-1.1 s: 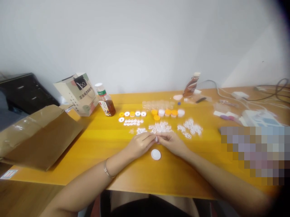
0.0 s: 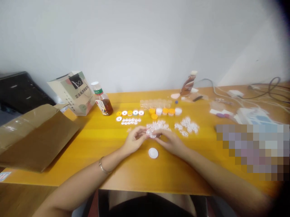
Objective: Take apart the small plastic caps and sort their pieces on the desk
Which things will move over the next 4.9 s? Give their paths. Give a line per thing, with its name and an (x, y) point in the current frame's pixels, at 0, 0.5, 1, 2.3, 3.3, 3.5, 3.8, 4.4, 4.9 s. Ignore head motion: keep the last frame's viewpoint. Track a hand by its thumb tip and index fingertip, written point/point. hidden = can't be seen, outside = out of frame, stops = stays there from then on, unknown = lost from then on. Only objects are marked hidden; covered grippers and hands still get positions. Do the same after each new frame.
small white plastic cap: (152, 136) (151, 137) (151, 137) (152, 135) (154, 138) (154, 139) (152, 139) (153, 140) (161, 128)
left hand: (149, 135)/(148, 131) (152, 139)/(148, 135) (152, 141)/(148, 136) (150, 138)/(153, 131) (152, 138)/(153, 146) (153, 138)/(154, 144) (152, 138)/(153, 144) (152, 140)/(152, 146) (150, 136)/(150, 142)
right hand: (155, 138)/(152, 136) (157, 137)/(153, 141) (159, 139)/(155, 141) (156, 133)/(155, 134) (155, 132)/(159, 139) (155, 132)/(157, 138) (154, 136)/(155, 141) (155, 138)/(157, 144) (160, 126)/(163, 133)

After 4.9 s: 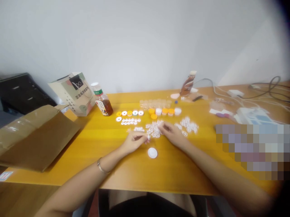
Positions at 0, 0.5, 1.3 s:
small white plastic cap: (160, 128) (156, 125) (166, 120)
left hand: (149, 136)/(149, 142) (150, 136)/(151, 141) (152, 142)/(154, 139)
right hand: (159, 126)/(162, 133) (154, 127)/(156, 128) (165, 120)/(164, 122)

